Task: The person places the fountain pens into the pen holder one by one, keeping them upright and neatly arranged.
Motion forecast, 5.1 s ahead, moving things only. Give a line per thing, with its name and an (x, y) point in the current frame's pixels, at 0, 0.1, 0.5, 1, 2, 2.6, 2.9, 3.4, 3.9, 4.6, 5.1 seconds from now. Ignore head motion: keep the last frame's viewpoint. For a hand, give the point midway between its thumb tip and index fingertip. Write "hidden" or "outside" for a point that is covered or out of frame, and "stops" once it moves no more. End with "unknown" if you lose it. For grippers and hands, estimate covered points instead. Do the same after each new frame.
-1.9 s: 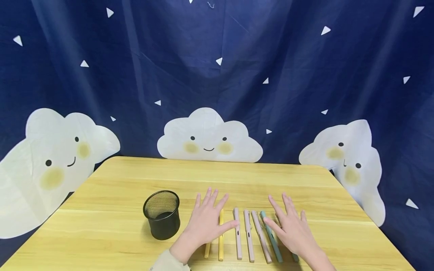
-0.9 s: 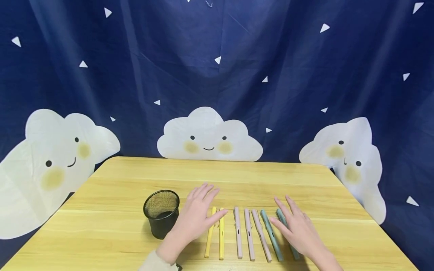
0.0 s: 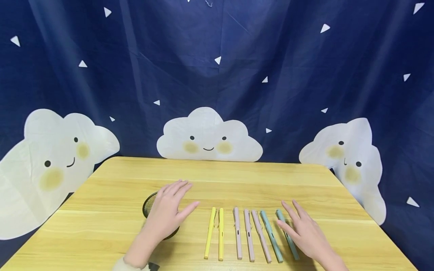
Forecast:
left hand: (194, 194) (190, 193) (175, 191) (166, 197) (156, 206) stops
right hand: (279, 212) (280, 212) (281, 214) (282, 214) (283, 216) (285, 215) (285, 215) (284, 215) (284, 219) stops

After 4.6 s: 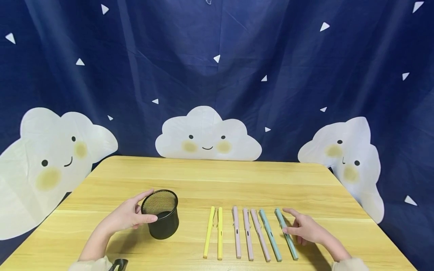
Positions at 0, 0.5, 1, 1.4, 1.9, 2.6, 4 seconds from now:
teal fountain pen: (286, 233) (286, 233) (287, 234) (289, 234) (291, 233) (289, 230) (278, 216)
right hand: (281, 220) (280, 220) (279, 220) (281, 223) (284, 223) (282, 216) (273, 204)

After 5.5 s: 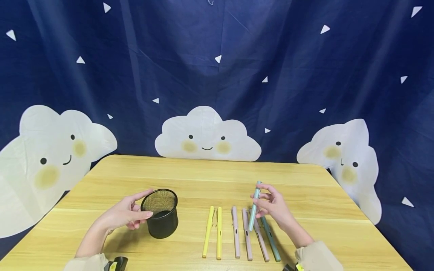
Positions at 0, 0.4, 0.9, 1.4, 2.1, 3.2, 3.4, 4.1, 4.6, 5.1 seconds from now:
teal fountain pen: (255, 205) (247, 201) (233, 199) (220, 196) (202, 189) (181, 188) (177, 191) (173, 200) (171, 203) (169, 205)
right hand: (254, 194) (247, 189) (234, 186) (223, 183) (208, 174) (188, 173) (183, 176) (175, 184) (172, 186) (170, 189)

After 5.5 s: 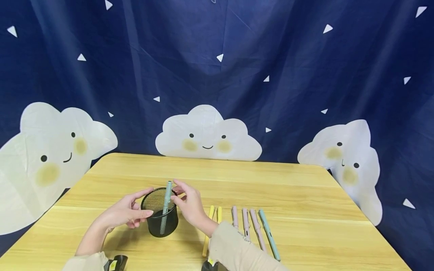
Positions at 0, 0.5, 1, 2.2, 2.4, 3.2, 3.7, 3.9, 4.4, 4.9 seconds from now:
right hand: (170, 189) (173, 191) (178, 193) (202, 196) (204, 196) (224, 194) (236, 194) (240, 196) (249, 200) (256, 208)

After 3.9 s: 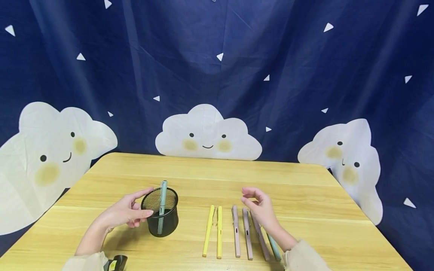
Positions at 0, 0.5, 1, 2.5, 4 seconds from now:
right hand: (241, 195) (250, 200) (256, 208) (263, 217) (264, 218)

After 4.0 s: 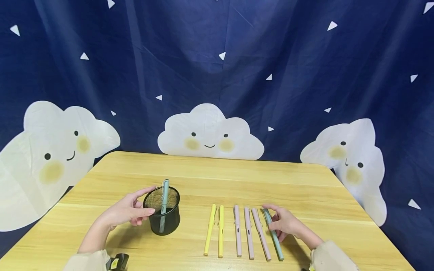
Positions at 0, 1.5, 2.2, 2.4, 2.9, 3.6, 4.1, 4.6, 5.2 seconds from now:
teal fountain pen: (273, 233) (265, 214) (252, 208) (248, 207) (239, 203) (226, 197) (217, 195) (206, 191) (193, 191)
right hand: (265, 218) (260, 203) (248, 199) (244, 197) (238, 192) (228, 185) (219, 183) (211, 181) (199, 181)

